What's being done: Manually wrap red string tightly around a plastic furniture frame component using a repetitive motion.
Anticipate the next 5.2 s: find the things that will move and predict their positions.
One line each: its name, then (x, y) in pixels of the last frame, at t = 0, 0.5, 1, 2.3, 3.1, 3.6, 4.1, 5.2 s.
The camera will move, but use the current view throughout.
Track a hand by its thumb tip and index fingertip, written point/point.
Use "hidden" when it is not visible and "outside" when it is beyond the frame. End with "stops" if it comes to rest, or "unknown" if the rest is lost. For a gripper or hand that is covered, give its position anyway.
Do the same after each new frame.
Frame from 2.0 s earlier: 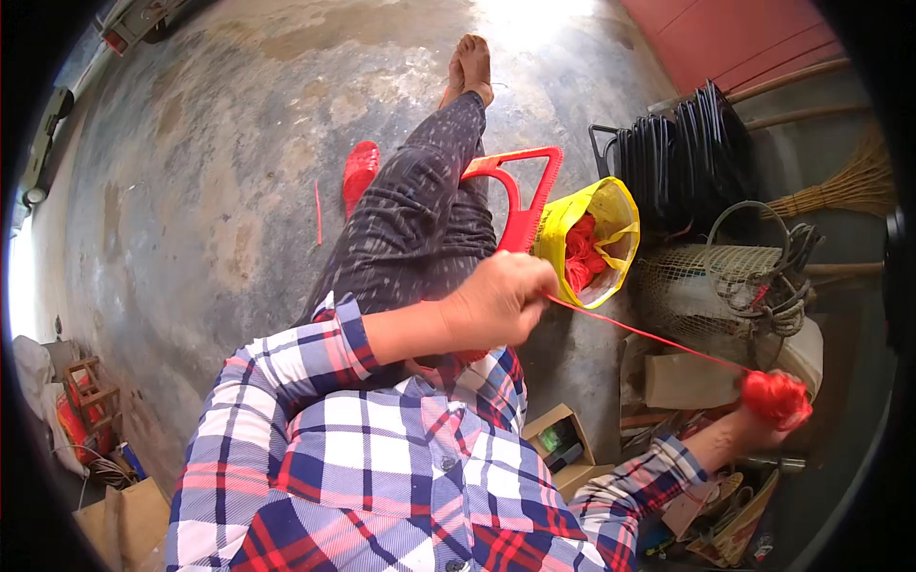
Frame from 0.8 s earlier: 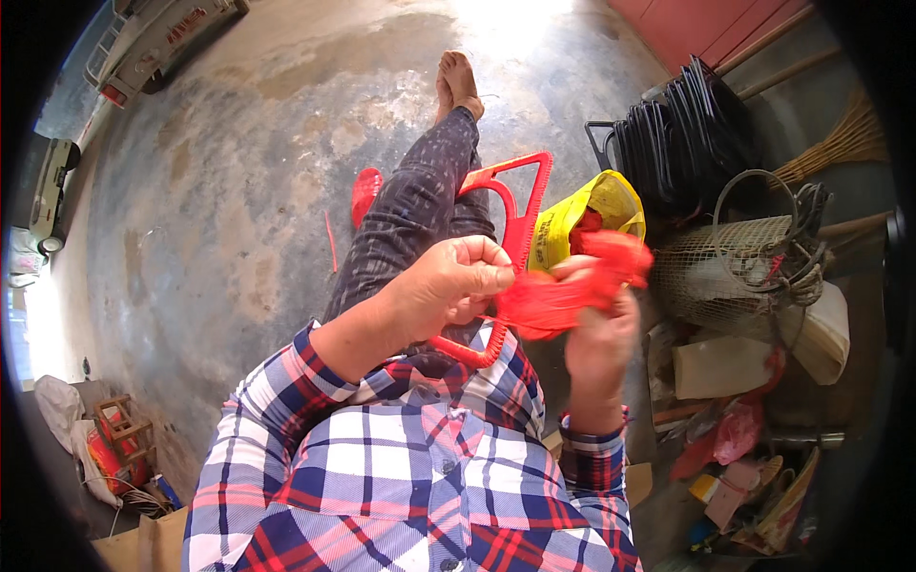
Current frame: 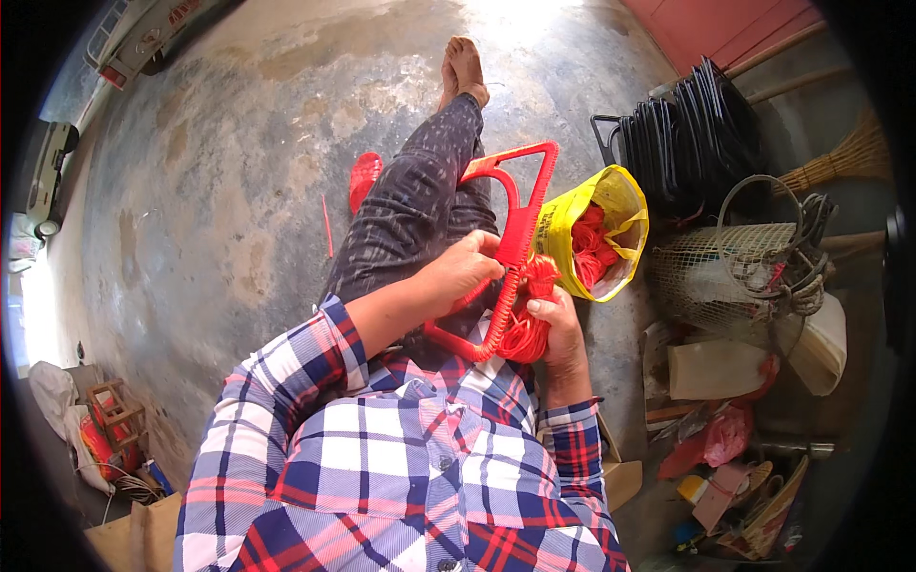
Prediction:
bundle of red string: (530, 315) (637, 348) (602, 348) (542, 291) (540, 315) (616, 382) (643, 394) (695, 339)
left hand: (499, 271)/(505, 248) (504, 272)/(505, 271) (501, 272)/(500, 255) (479, 265)/(484, 242) (506, 270)/(516, 263) (509, 271)/(516, 264) (520, 259)/(524, 250) (509, 264)/(510, 235)
right hand: (543, 300)/(533, 279) (652, 340)/(647, 330) (629, 334)/(620, 315) (574, 306)/(579, 277) (545, 300)/(535, 280) (652, 384)/(646, 374) (666, 424)/(625, 402) (710, 351)/(707, 325)

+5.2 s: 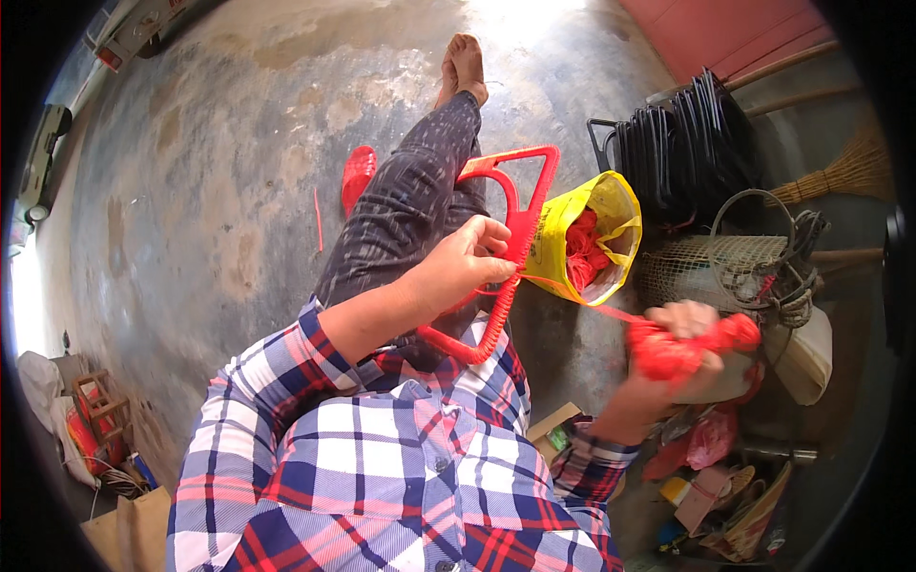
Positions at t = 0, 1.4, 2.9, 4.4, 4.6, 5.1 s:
red string-wrapped plastic frame: (515, 249) (507, 251) (479, 211) (492, 237) stops
bundle of red string: (687, 346) (625, 342) (522, 303) (522, 314) (525, 316) (526, 329)
left hand: (507, 266)/(508, 238) (496, 260)/(499, 272) (500, 235)/(505, 251) (506, 260)/(515, 271) (506, 261)/(515, 273) (512, 264)/(523, 274)
right hand: (702, 358)/(699, 333) (641, 329)/(636, 329) (528, 281)/(515, 272) (533, 295)/(520, 276) (533, 297)/(521, 279) (535, 306)/(524, 287)

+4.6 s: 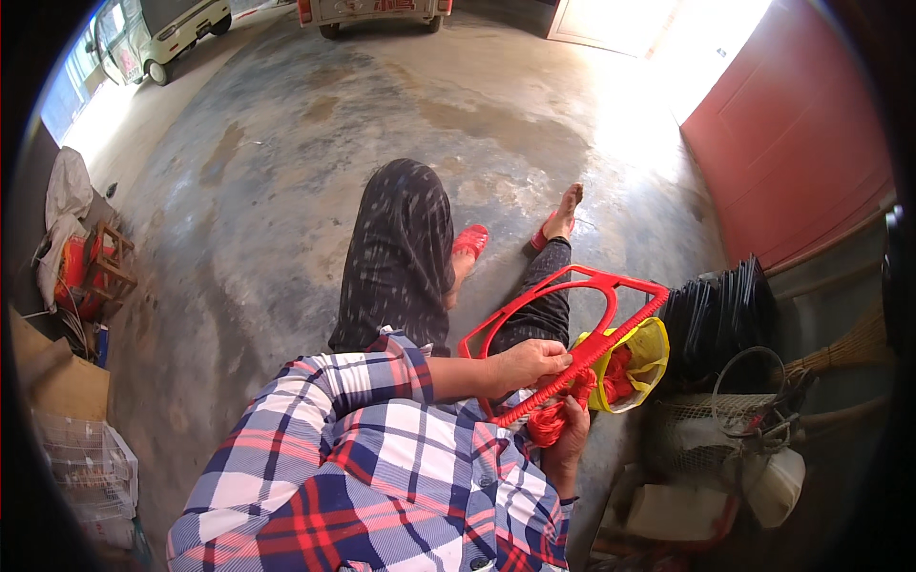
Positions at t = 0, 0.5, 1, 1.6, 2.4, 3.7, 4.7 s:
red string-wrapped plastic frame: (567, 337) (568, 336) (587, 339) (576, 325) (492, 264) (468, 248) (560, 240)
bundle of red string: (558, 412) (557, 421) (562, 448) (566, 449) (566, 444) (555, 440) (545, 439)
left hand: (573, 358)/(574, 370) (576, 363)/(578, 373) (592, 388)/(593, 396) (572, 334)/(571, 353) (447, 267)/(471, 296) (401, 236)/(431, 266) (637, 317)/(637, 316)
right hand: (572, 398)/(565, 383) (572, 404)/(568, 388) (580, 433)/(577, 413) (578, 437)/(576, 424) (578, 432)/(576, 421) (559, 432)/(560, 414) (554, 428)/(555, 410)

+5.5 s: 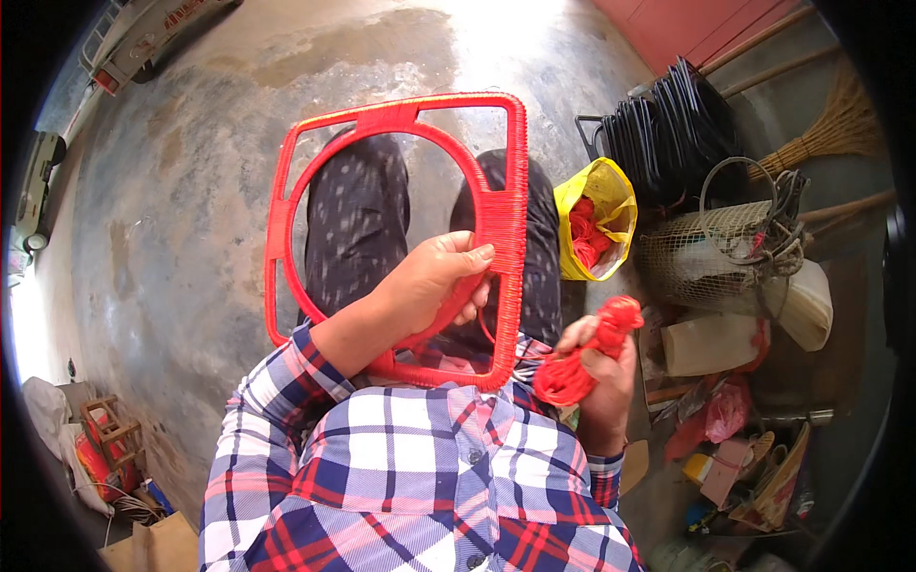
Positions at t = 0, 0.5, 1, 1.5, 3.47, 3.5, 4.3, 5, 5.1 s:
red string-wrapped plastic frame: (398, 237) (395, 249) (394, 250) (396, 248) (392, 251) stops
bundle of red string: (587, 355) (517, 327) (524, 321) (527, 313) (455, 262) (455, 265) (562, 282) (712, 324) (698, 310)
left hand: (490, 251)/(494, 262) (480, 261)/(477, 273) (497, 282)/(501, 273) (495, 290)/(502, 280) (413, 266)/(455, 264) (418, 268)/(455, 262) (434, 324)/(462, 275) (464, 319)/(477, 268) (463, 319)/(475, 268)
right hand: (587, 351)/(586, 332) (502, 324)/(500, 311) (516, 306)/(516, 296) (526, 296)/(513, 276) (510, 291)/(500, 290) (507, 300)/(496, 298) (574, 304)/(578, 274) (729, 295)/(716, 277) (731, 297)/(722, 273)

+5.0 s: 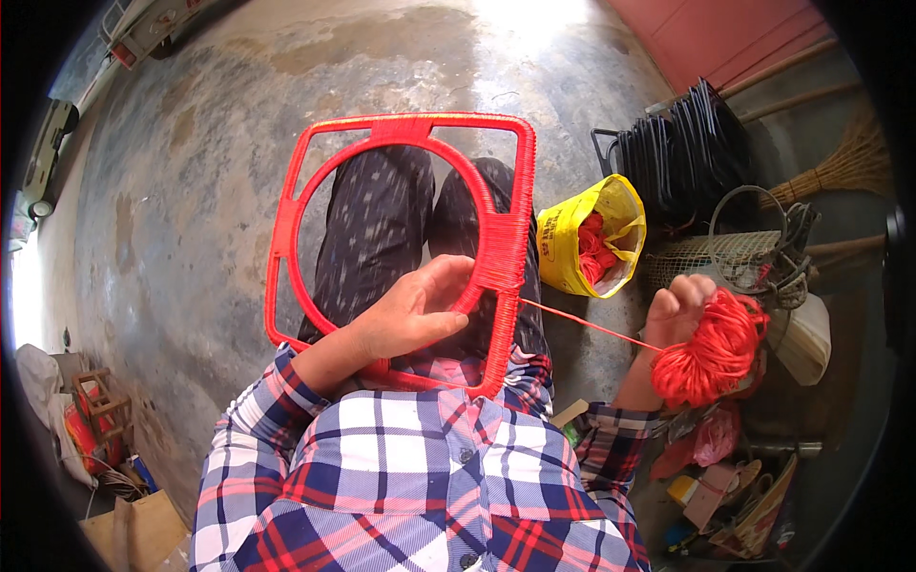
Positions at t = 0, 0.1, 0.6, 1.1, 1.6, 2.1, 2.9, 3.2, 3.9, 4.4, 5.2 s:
red string-wrapped plastic frame: (401, 250) (399, 252) (402, 249) (400, 251) (402, 250) (405, 250) (403, 245) (406, 237) (413, 236) (397, 243) (406, 242)
bundle of red string: (710, 347) (698, 333) (572, 322) (578, 362) (602, 326) (615, 281) (596, 292) (544, 325) (514, 360) stops
cream-handled scissors: hidden hidden hidden hidden hidden hidden hidden hidden (576, 279) (578, 276) (601, 308)
left hand: (467, 323)/(484, 273) (466, 323)/(482, 273) (488, 312)/(498, 296) (494, 296)/(500, 294) (496, 296)/(501, 299) (497, 297)/(496, 310) (484, 274)/(488, 306) (447, 250)/(456, 279) (457, 269)/(463, 280) (471, 278)/(469, 284) (461, 269)/(475, 274)
right hand: (730, 320)/(719, 302) (732, 323)/(725, 298) (571, 313)/(564, 281) (606, 364)/(590, 330) (625, 314)/(603, 285) (647, 250)/(629, 226) (618, 259)/(609, 243) (540, 325)/(542, 288) (580, 270)/(587, 273) (574, 287)/(586, 287) (596, 316)/(595, 333)

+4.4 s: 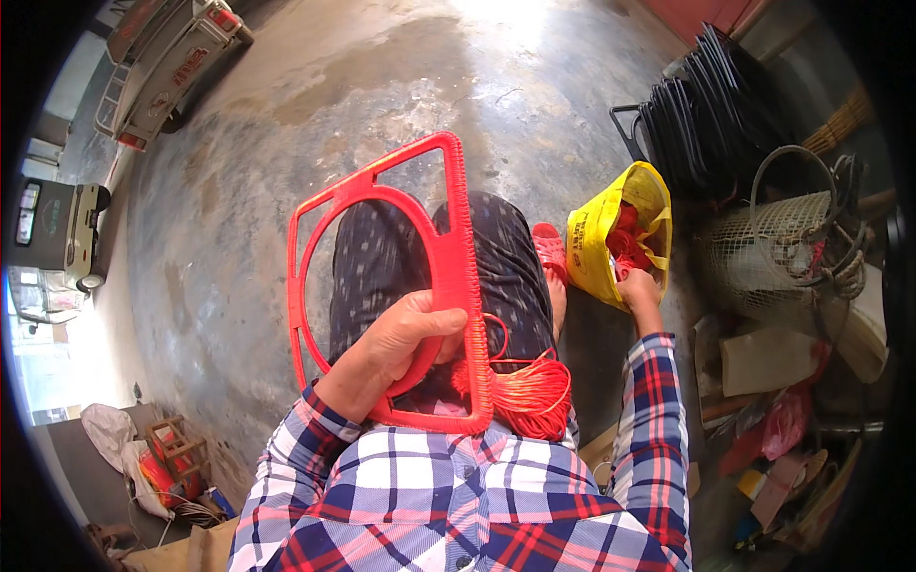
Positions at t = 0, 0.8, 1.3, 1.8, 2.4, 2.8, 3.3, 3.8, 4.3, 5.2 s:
red string-wrapped plastic frame: (389, 290) (392, 291) (376, 293) (375, 295) (383, 299) (390, 300) (398, 298) (415, 283) (429, 288) (497, 242)
cream-handled scissors: (618, 272) (640, 307) (573, 353) (537, 390) (523, 369) (507, 367) (604, 255) (616, 256) hidden hidden
left hand: (462, 314)/(468, 317) (444, 310)/(470, 307) (436, 303)/(488, 290) (435, 299)/(490, 282) (455, 319)/(486, 306) (480, 330)/(498, 316) (498, 346)/(513, 337) (490, 340)/(494, 337) (476, 329)/(474, 326) (509, 348)/(507, 324)
right hand: (615, 285)/(629, 282) (635, 317)/(637, 333) (561, 402)/(561, 384) (510, 419)/(501, 402) (500, 398)/(504, 380) (483, 378)/(517, 327) (590, 258)/(590, 279) (609, 262)/(619, 280) (585, 258)/(591, 254) (566, 255)/(529, 258)

